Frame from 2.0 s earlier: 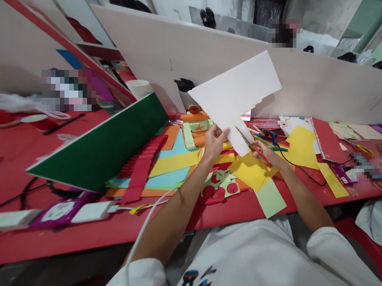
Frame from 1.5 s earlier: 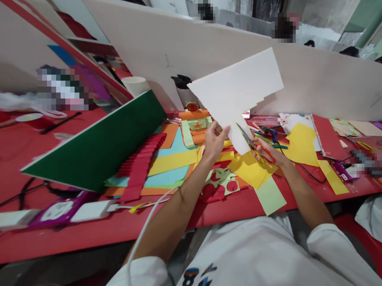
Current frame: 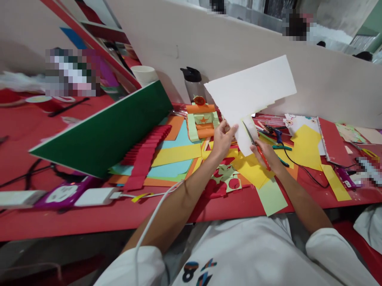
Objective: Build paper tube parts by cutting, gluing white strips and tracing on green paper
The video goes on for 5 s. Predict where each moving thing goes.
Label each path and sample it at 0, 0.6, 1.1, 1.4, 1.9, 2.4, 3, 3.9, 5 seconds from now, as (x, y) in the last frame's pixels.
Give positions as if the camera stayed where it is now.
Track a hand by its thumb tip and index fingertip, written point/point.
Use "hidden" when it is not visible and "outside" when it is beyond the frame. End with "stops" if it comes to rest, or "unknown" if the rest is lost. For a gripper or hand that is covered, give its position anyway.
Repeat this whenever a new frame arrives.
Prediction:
large white foam sheet: (249, 93) (248, 95) (252, 96) (254, 96) (257, 97) (255, 98) (256, 100) (245, 89) (262, 125)
red and yellow scissors: (257, 149) (256, 150) (257, 149) (255, 148) (257, 148) (256, 148) (256, 147) (272, 151) (271, 151)
right hand: (247, 145)/(252, 149) (249, 143)/(250, 153) (245, 145)/(249, 150) (247, 143)/(248, 150) (247, 144)/(249, 147) (246, 144)/(248, 147) (248, 143)/(248, 146) (272, 154)/(264, 156) (265, 155)/(269, 149)

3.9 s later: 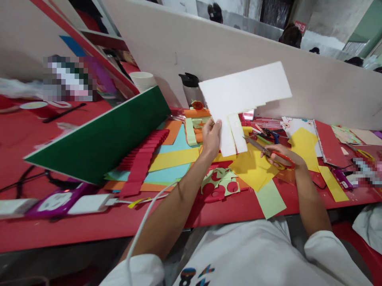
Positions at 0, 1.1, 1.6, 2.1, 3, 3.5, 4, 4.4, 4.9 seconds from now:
large white foam sheet: (242, 94) (260, 128) (260, 128) (259, 127) (259, 126) (261, 128) (260, 127) (261, 124) (248, 109)
red and yellow scissors: (270, 153) (269, 153) (267, 152) (267, 152) (267, 151) (268, 152) (267, 152) (271, 151) (263, 164)
left hand: (220, 117)/(218, 125) (239, 135)/(237, 136) (238, 133)/(238, 135) (237, 133)/(238, 134) (244, 149)/(243, 125) (243, 150)/(243, 126) (243, 150)/(244, 127) (243, 148)/(242, 126) (239, 131)/(232, 121)
right hand: (269, 156)/(262, 159) (263, 158)/(267, 151) (262, 161)/(263, 150) (261, 158)/(262, 151) (262, 160)/(265, 151) (261, 157)/(265, 151) (260, 157)/(265, 151) (265, 156)/(267, 150) (262, 169)/(260, 162)

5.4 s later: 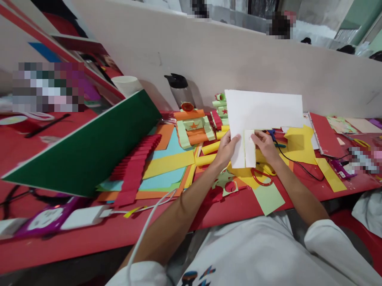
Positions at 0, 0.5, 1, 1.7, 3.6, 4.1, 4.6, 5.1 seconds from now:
large white foam sheet: (261, 112) (269, 107) (272, 106) (247, 109) (297, 130) stops
small white foam strip: (250, 149) (256, 151) (257, 153) (250, 150) (269, 135) (264, 135) (250, 145) (246, 148)
left hand: (241, 134)/(241, 130) (243, 137)/(242, 135) (243, 137)/(241, 136) (234, 128)/(231, 128) (222, 149)/(221, 143) (223, 146)/(221, 142) (224, 140)/(225, 138) (227, 140)/(227, 138)
right hand: (249, 134)/(245, 134) (252, 135)/(249, 136) (251, 138)/(248, 137) (251, 138)/(254, 133) (270, 130)/(270, 130) (261, 137)/(262, 135) (251, 151)/(251, 140) (247, 154)/(247, 146)

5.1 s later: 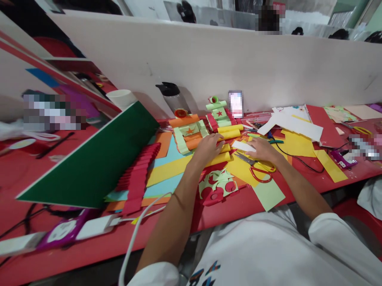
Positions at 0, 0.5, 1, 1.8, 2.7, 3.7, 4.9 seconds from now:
large white foam sheet: (293, 124) (293, 124) (293, 124) (289, 116) (287, 109) (293, 121) (293, 121)
small white foam strip: (244, 147) (230, 138) (227, 138) (227, 139) (229, 139) stops
left hand: (224, 141)/(224, 139) (235, 136)/(230, 132) (229, 133)/(224, 130) (229, 134)/(225, 131) (233, 135)/(228, 131) (234, 136)/(227, 131) (231, 136)/(227, 136)
right hand: (245, 152)/(245, 144) (239, 146)/(240, 139) (260, 135)/(261, 126) (265, 131)/(260, 119) (287, 129)/(285, 122) (270, 125)/(273, 122) (260, 128)/(259, 137)

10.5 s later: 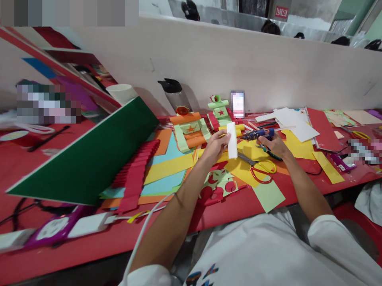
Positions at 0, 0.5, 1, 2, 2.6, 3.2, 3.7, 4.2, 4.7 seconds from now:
blue glue gun: (260, 135) (260, 137) (258, 137) (257, 142) (258, 141) (258, 142) (260, 138) (262, 134) (267, 129)
left hand: (236, 137)/(229, 136) (236, 137)/(229, 136) (236, 136)/(228, 135) (233, 134)/(227, 134) (232, 133)/(225, 133) (232, 133)/(224, 133) (236, 136)/(228, 136) (238, 138)/(232, 137) (241, 142)/(236, 140)
right hand: (257, 136)/(260, 143) (256, 139)/(262, 143) (255, 139)/(263, 143) (255, 145)/(258, 145) (255, 143)/(259, 145) (256, 145)/(261, 148) (259, 141)/(259, 138) (258, 137)/(263, 138) (262, 132)/(265, 136)

